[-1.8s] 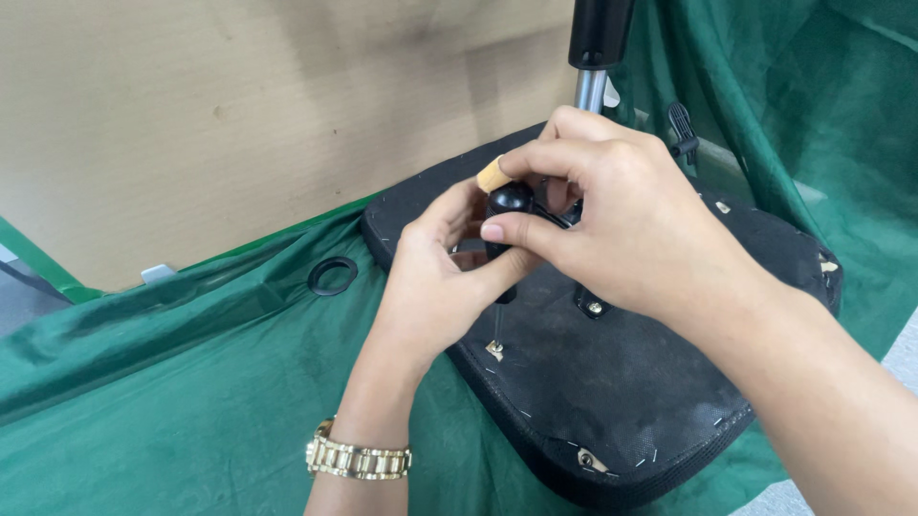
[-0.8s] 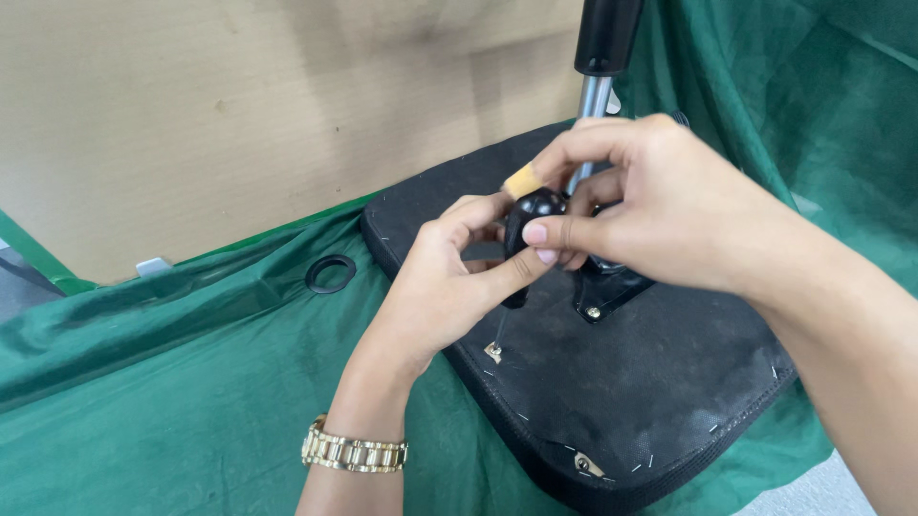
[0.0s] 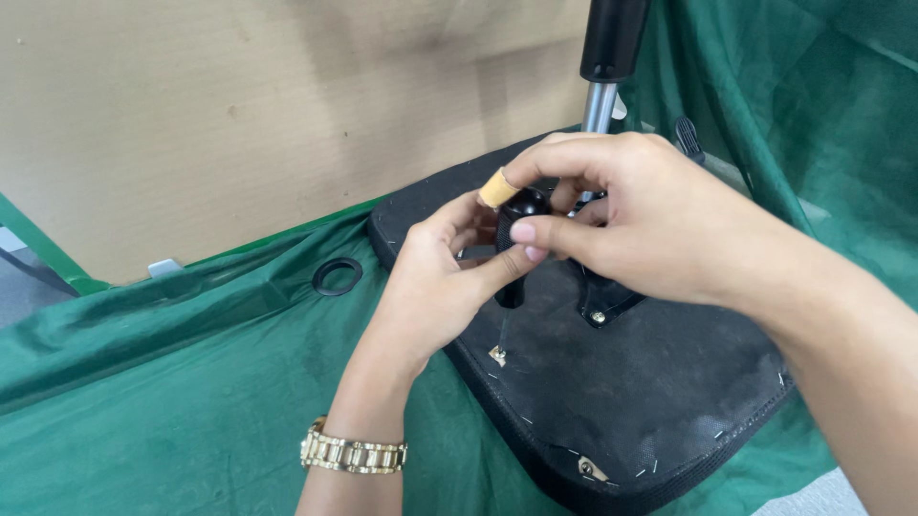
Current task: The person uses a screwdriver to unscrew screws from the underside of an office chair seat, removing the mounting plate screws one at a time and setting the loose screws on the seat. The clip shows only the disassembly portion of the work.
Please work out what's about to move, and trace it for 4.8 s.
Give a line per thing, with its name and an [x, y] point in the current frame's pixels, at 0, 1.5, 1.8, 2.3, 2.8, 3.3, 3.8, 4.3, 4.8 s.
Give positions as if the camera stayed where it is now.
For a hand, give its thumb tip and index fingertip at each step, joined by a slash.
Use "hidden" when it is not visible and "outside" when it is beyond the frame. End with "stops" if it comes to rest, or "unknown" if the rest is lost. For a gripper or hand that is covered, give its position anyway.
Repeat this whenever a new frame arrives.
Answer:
left hand: [538, 251]/[520, 201] [548, 252]/[515, 207] [557, 264]/[532, 218] [540, 255]/[517, 217] [551, 251]/[535, 220] [555, 239]/[541, 204] [545, 255]/[535, 228] [542, 256]/[536, 236] [536, 255]/[535, 239]
right hand: [500, 236]/[491, 186] [518, 220]/[502, 190] [514, 230]/[534, 189] [540, 212]/[520, 188] [520, 212]/[520, 180] [542, 211]/[521, 184] [514, 217]/[474, 171] [513, 217]/[474, 179] [496, 225]/[443, 159]

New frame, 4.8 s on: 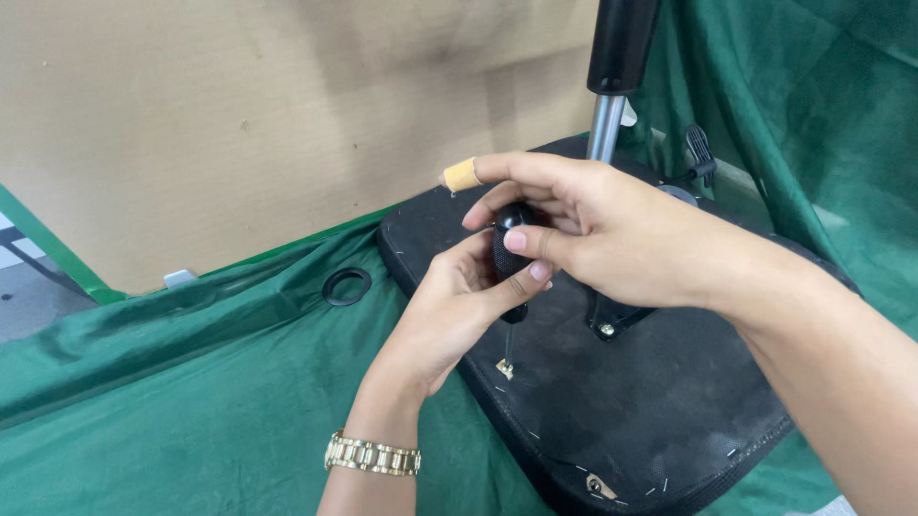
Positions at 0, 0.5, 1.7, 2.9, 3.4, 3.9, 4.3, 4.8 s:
black-handled screwdriver: [514, 285] [532, 285] [503, 262] [523, 268] [525, 268] [514, 285] [496, 274] [567, 304]
silver screw: [505, 367] [509, 368] [479, 351] [506, 367] [515, 363] [524, 360] [505, 363] [516, 364]
left hand: [546, 265]/[545, 248] [559, 262]/[563, 247] [536, 269]/[528, 255] [556, 276]/[560, 258] [568, 278]/[570, 265] [549, 300]/[548, 296] [523, 288]/[525, 285] [482, 261]/[479, 244]
right hand: [505, 236]/[452, 170] [530, 228]/[517, 152] [507, 210]/[515, 136] [446, 168]/[422, 192] [502, 104]/[497, 132] [434, 159]/[457, 151] [455, 158]/[444, 170] [553, 363]/[519, 352]

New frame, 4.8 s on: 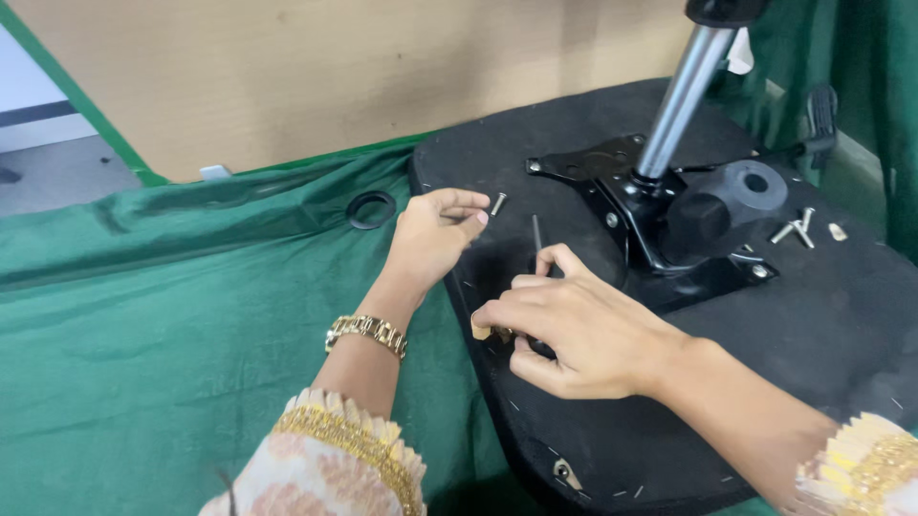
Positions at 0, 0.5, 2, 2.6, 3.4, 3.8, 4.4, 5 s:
black-handled screwdriver: [541, 294] [583, 292] [603, 326] [603, 326] [644, 326] [705, 420] outside outside
silver screw: [498, 204] hidden [550, 403] [552, 419] [554, 443] [549, 436] [552, 452] [554, 456]
left hand: [482, 223]/[484, 203] [490, 218]/[486, 212] [547, 424]/[543, 402] [560, 483]/[557, 437] [585, 499]/[568, 462] [574, 483]/[563, 462] [574, 476]/[559, 449] [577, 475]/[560, 447]
right hand: [521, 351]/[485, 332] [578, 344]/[577, 297] [570, 424]/[560, 402] [545, 470]/[572, 442] [655, 283]/[677, 270] [818, 239]/[770, 265] [711, 306]/[728, 291] [687, 338]/[718, 327]

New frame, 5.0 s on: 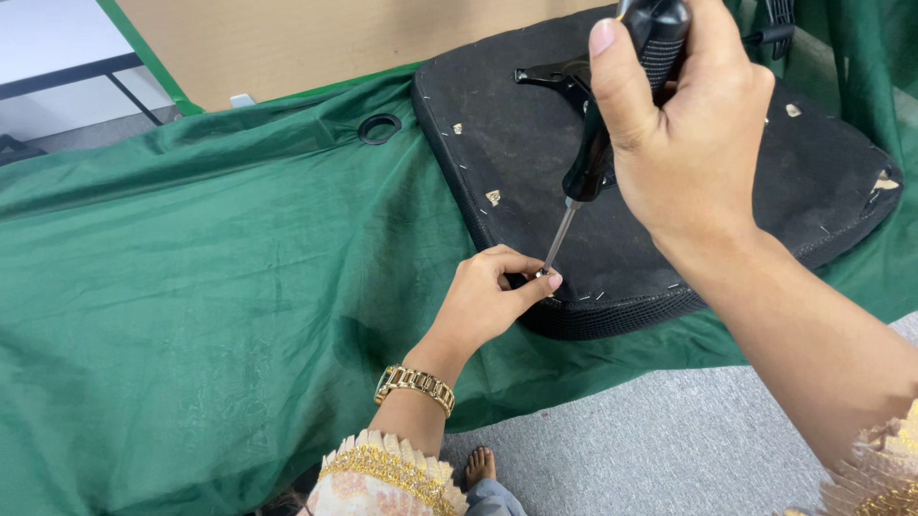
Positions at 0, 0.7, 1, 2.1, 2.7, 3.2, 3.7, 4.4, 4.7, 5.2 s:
black-handled screwdriver: [598, 143] [574, 147] [587, 149] [536, 129] [574, 146] [553, 139] [547, 145] [535, 139] [538, 144] [534, 129]
silver screw: [542, 275] [545, 281] [545, 284] [516, 280] [540, 281] [534, 279] [526, 284] [522, 279] [519, 278] [517, 274]
left hand: [559, 282]/[548, 272] [555, 287]/[549, 280] [555, 297]/[550, 285] [525, 311]/[532, 293] [540, 299]/[541, 281] [533, 301]/[540, 280] [530, 310]/[542, 286] [529, 296]/[550, 265] [538, 185]/[577, 104] [570, 141]/[596, 107]
right hand: [598, 20]/[632, 40] [554, 113]/[539, 57] [544, 115]/[590, 60] [549, 140]/[574, 70] [555, 141]/[570, 72] [553, 141]/[568, 59] [553, 150]/[564, 74] [546, 138]/[548, 63] [551, 104]/[546, 54] [564, 94]/[567, 45]

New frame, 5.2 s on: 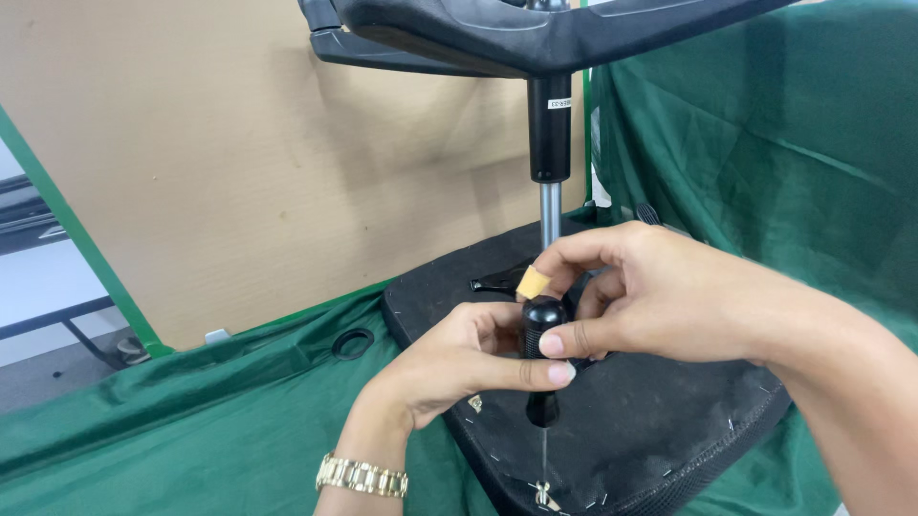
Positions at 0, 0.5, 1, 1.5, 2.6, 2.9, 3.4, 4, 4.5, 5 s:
silver screw: [542, 492] [534, 500] [535, 472] [546, 473] [531, 475] [532, 487] [518, 472] [526, 479] stops
left hand: [558, 375]/[565, 339] [557, 400]/[573, 354] [560, 377]/[564, 328] [569, 382]/[570, 310] [564, 391]/[555, 309] [547, 391]/[569, 305] [559, 389]/[563, 311] [562, 394]/[556, 325] [562, 387]/[546, 302] [557, 386]/[535, 288]
right hand: [546, 345]/[536, 305] [529, 361]/[539, 326] [537, 347]/[527, 308] [542, 351]/[549, 312] [539, 378]/[517, 328] [545, 353]/[549, 316] [546, 354]/[542, 306] [529, 368]/[532, 320] [531, 356]/[530, 321] [525, 347]/[511, 308]

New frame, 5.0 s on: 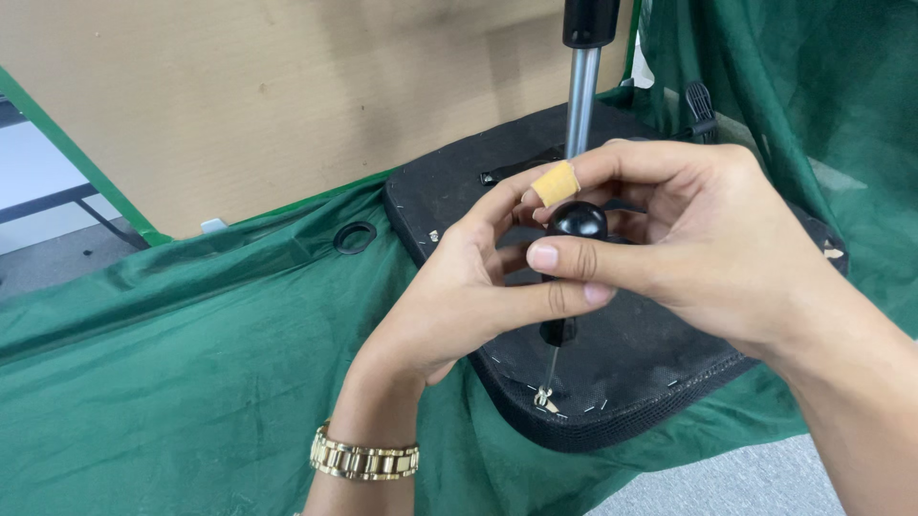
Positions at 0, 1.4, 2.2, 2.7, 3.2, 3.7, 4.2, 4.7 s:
left hand: [589, 299]/[568, 176] [586, 309]/[579, 216] [564, 309]/[541, 169] [564, 305]/[558, 204] [580, 295]/[560, 206] [579, 294]/[561, 216] [570, 285]/[555, 206] [575, 291]/[554, 200]
right hand: [551, 251]/[536, 201] [567, 272]/[543, 221] [559, 272]/[516, 226] [573, 267]/[525, 203] [575, 237]/[534, 187] [587, 242]/[539, 192] [566, 240]/[523, 210] [577, 217]/[538, 191]

